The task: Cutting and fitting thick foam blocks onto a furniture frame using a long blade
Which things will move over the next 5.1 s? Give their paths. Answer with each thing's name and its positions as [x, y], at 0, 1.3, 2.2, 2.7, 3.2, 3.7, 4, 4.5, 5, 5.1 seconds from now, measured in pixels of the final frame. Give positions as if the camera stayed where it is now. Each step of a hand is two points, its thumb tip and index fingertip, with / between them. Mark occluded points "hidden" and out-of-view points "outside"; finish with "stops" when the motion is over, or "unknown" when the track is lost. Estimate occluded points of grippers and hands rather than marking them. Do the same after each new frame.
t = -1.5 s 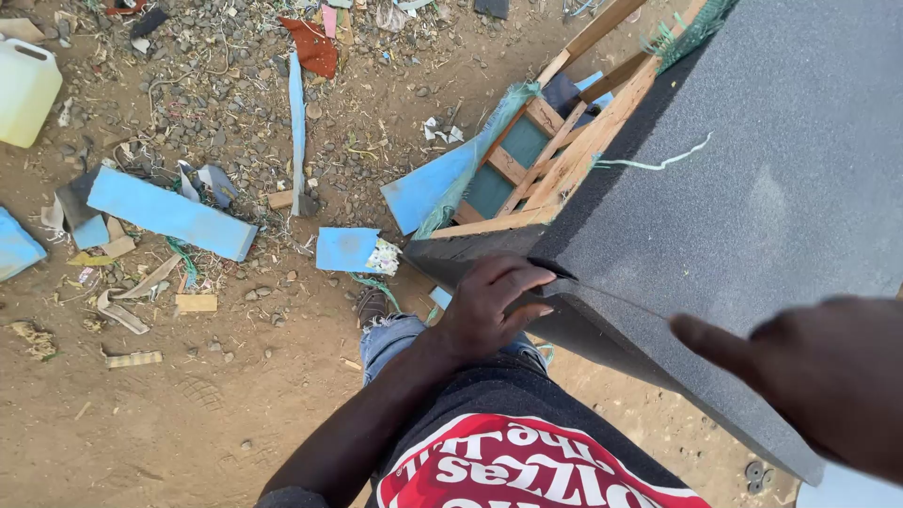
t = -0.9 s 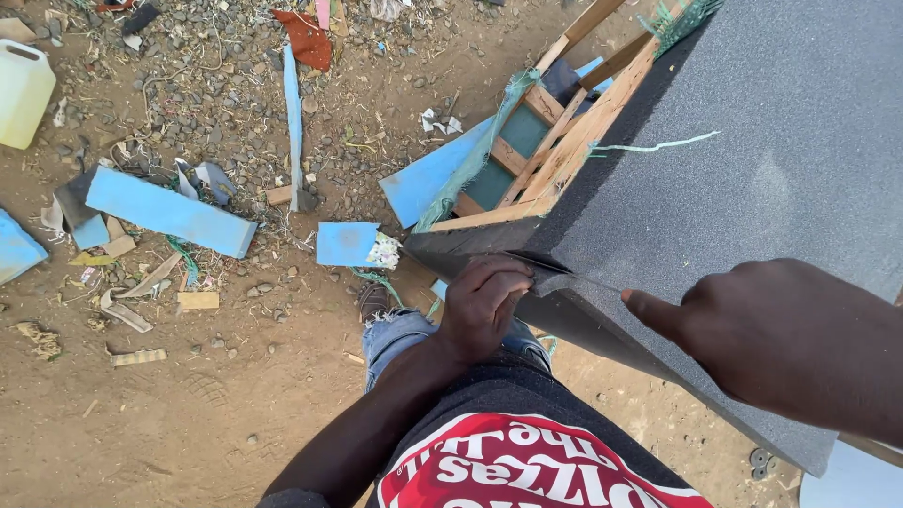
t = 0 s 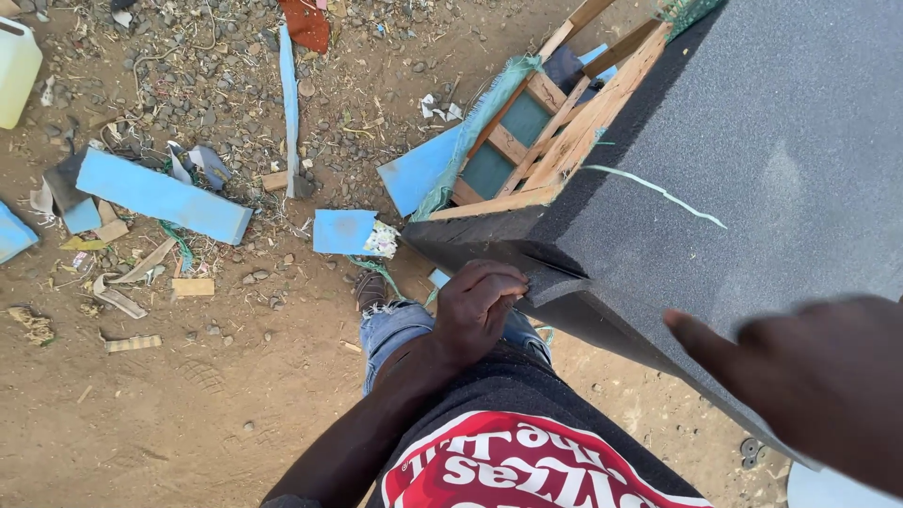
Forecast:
long metal blade: [621, 301] [728, 346] [727, 356] [741, 371] [745, 368] [746, 377] [792, 402] [803, 405] [788, 400] [774, 391]
grey foam strip: [539, 289] [551, 300] [544, 305] [545, 313] [544, 319] [546, 329] [557, 325] [582, 315] stops
left hand: [514, 283]/[524, 289] [540, 294]/[559, 281] [534, 304]/[552, 290] [538, 312]/[548, 299] [533, 318]/[545, 307] [532, 329]/[542, 319] [531, 335]/[544, 321] [554, 328]/[566, 321] [555, 330]/[558, 328] [551, 334]/[559, 331]
right hand: [765, 374]/[669, 312] [742, 355]/[705, 333] [737, 383]/[697, 344] [713, 370]/[673, 338] [688, 348]/[651, 328] [696, 359]/[659, 335] [779, 400]/[737, 371] [795, 408]/[752, 378] [783, 407]/[747, 381] [716, 371]/[680, 347]

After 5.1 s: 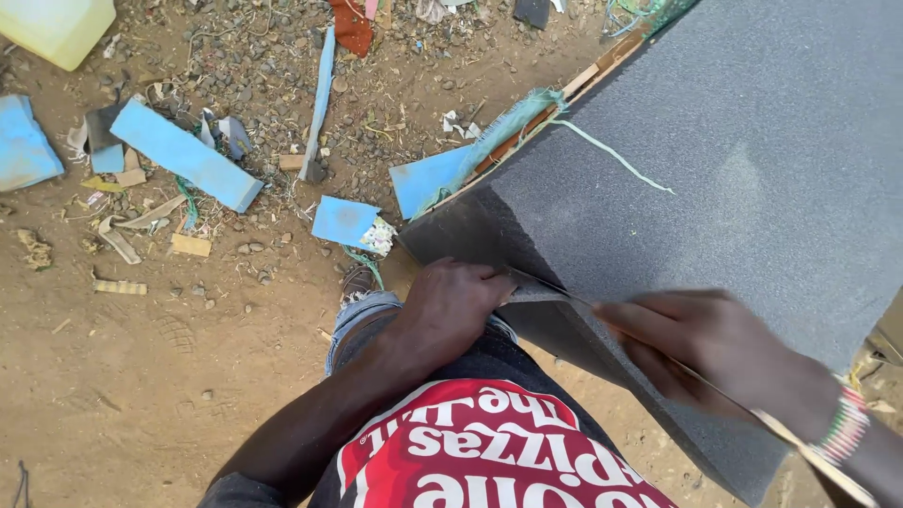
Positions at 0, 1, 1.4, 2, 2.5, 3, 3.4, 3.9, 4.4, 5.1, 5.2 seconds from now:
long metal blade: [677, 364] [689, 383] [687, 386] [792, 417] [755, 388] [722, 400] [775, 434] [751, 420] [748, 417] [774, 437] [817, 462]
grey foam strip: [519, 294] [519, 307] [515, 310] [558, 301] [559, 303] [558, 316] [555, 326] [554, 339] [549, 345] [617, 348] [614, 349]
left hand: [488, 305]/[496, 303] [483, 312]/[498, 306] [477, 316]/[494, 309] [539, 331]/[537, 310] [537, 313]/[531, 317] [532, 318]/[526, 331] [523, 329]/[518, 340] [519, 345]/[515, 359] [517, 351]/[516, 359] [606, 349]/[601, 342] [583, 350]/[577, 355]
right hand: [625, 340]/[594, 311] [647, 364]/[612, 331] [652, 370]/[616, 336] [787, 404]/[761, 407] [685, 372]/[664, 365] [664, 379]/[631, 360] [724, 409]/[693, 393] [702, 395]/[672, 384] [699, 401]/[671, 386] [705, 403]/[681, 412] [750, 435]/[724, 425]

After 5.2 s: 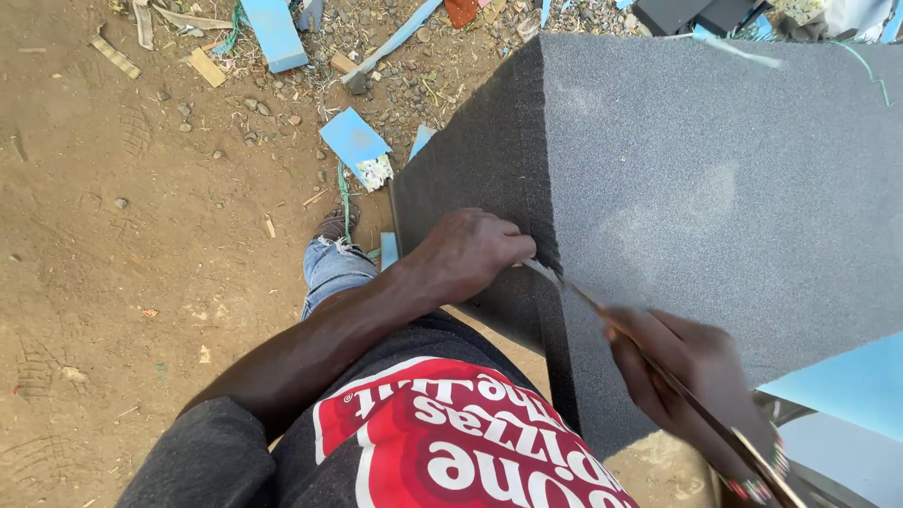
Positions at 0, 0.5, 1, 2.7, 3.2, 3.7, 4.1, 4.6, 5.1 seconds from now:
long metal blade: [663, 373] [673, 408] [669, 408] [732, 434] [765, 443] [796, 452] [819, 459] [718, 406] [705, 425]
grey foam strip: [536, 268] [526, 272] [514, 284] [518, 320] [424, 318] [438, 380] [530, 433] [531, 341] [540, 329]
left hand: [509, 258]/[503, 257] [497, 260]/[489, 264] [485, 274]/[486, 274] [474, 336]/[511, 307] [563, 334]/[536, 319] [591, 368]/[555, 325] [585, 354]/[557, 329] [554, 351]/[549, 319] [528, 338]/[555, 315]
right hand: [619, 336]/[602, 320] [641, 380]/[627, 351] [661, 411]/[648, 390] [792, 473]/[763, 418] unknown

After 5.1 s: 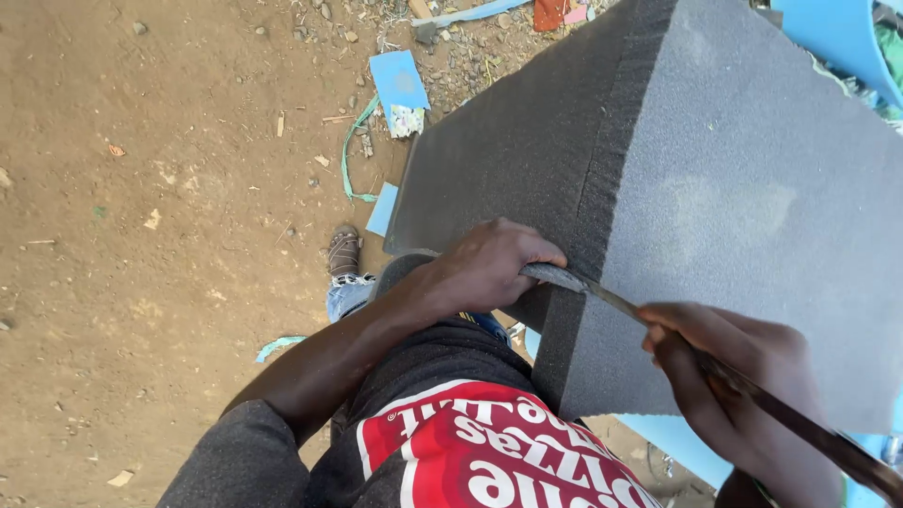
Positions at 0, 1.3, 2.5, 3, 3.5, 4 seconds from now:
long metal blade: [720, 374] [702, 366] [758, 320] [677, 343] [646, 342] [691, 327]
grey foam strip: [543, 274] [407, 295] [405, 294] [422, 319] [422, 331] [423, 335]
left hand: [528, 277]/[565, 265] [524, 325]/[545, 291] [549, 354]/[572, 293] [577, 364]/[562, 310] [571, 361]/[569, 302] [576, 379]/[561, 316]
right hand: [662, 332]/[638, 317] [652, 343]/[627, 320] [874, 473]/[854, 360] [737, 389]/[725, 357] [682, 368]/[662, 345] [647, 357]/[627, 336]

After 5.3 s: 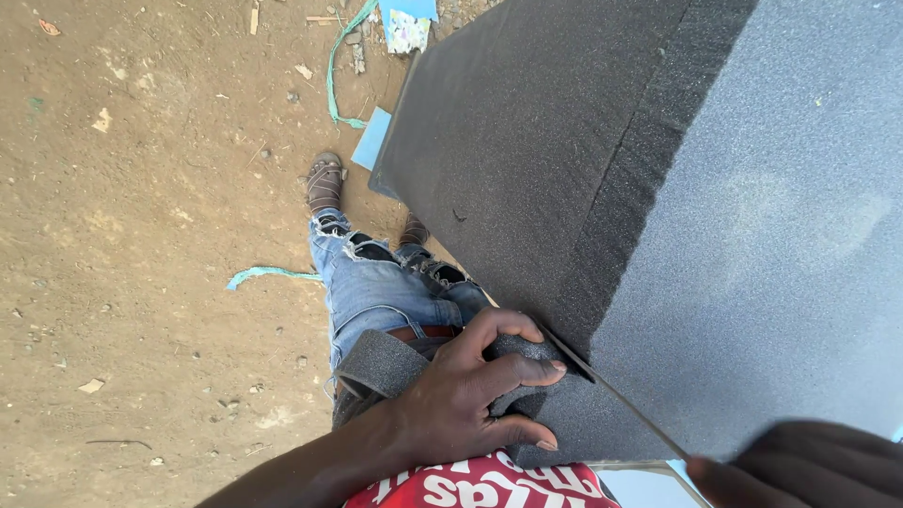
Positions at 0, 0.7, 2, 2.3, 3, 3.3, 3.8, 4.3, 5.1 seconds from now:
long metal blade: [642, 418] [665, 449] hidden [711, 409] outside outside outside outside outside
grey foam strip: [388, 363] [389, 374] [405, 400] [556, 416] [381, 462] [384, 459] [387, 476] [395, 479] [401, 493]
left hand: [551, 442]/[551, 375] [543, 446]/[541, 378] [552, 440]/[539, 370] [556, 437]/[577, 369] [538, 424]/[559, 360] [537, 428]/[558, 365] [546, 430]/[553, 367] [546, 434]/[545, 373] [549, 436]/[534, 390]
right hand: [794, 462]/[780, 431] [652, 454]/[631, 425] unknown

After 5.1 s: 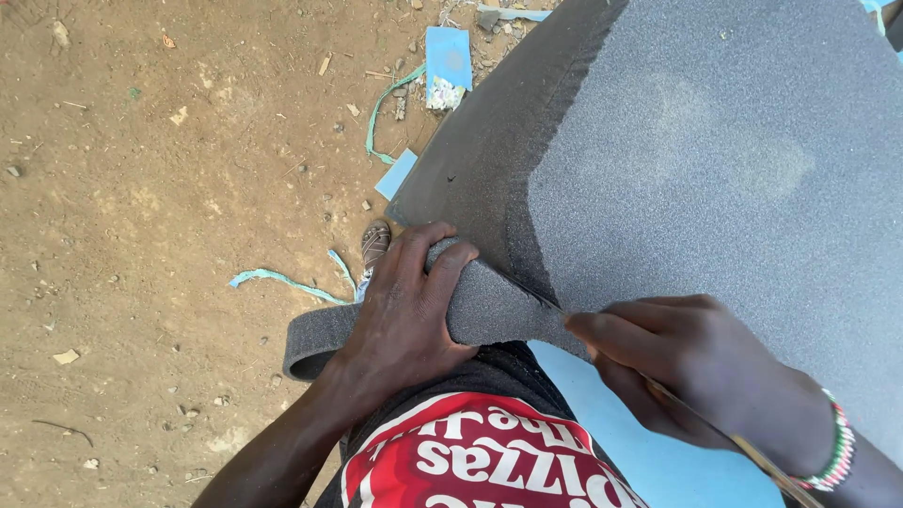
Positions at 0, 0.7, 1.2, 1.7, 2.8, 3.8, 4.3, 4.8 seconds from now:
long metal blade: [670, 398] [641, 385] [649, 385] [621, 367] [683, 414] [668, 397] [602, 341] [615, 348]
grey foam strip: [327, 336] [328, 342] [329, 344] [325, 346] [333, 392] [459, 233] [431, 233] [421, 232]
left hand: [485, 335]/[472, 254] [489, 341]/[465, 263] [487, 341]/[461, 270] [493, 351]/[459, 274] [473, 360]/[455, 280] [560, 337]/[558, 328] [575, 348]/[565, 330] [571, 350]/[568, 337]
right hand: [603, 355]/[571, 328] [682, 467]/[655, 398] [629, 384]/[588, 349] [656, 424]/[627, 379] [754, 472]/[711, 433] [705, 455]/[688, 426] [651, 387]/[652, 390] [669, 410]/[670, 413]

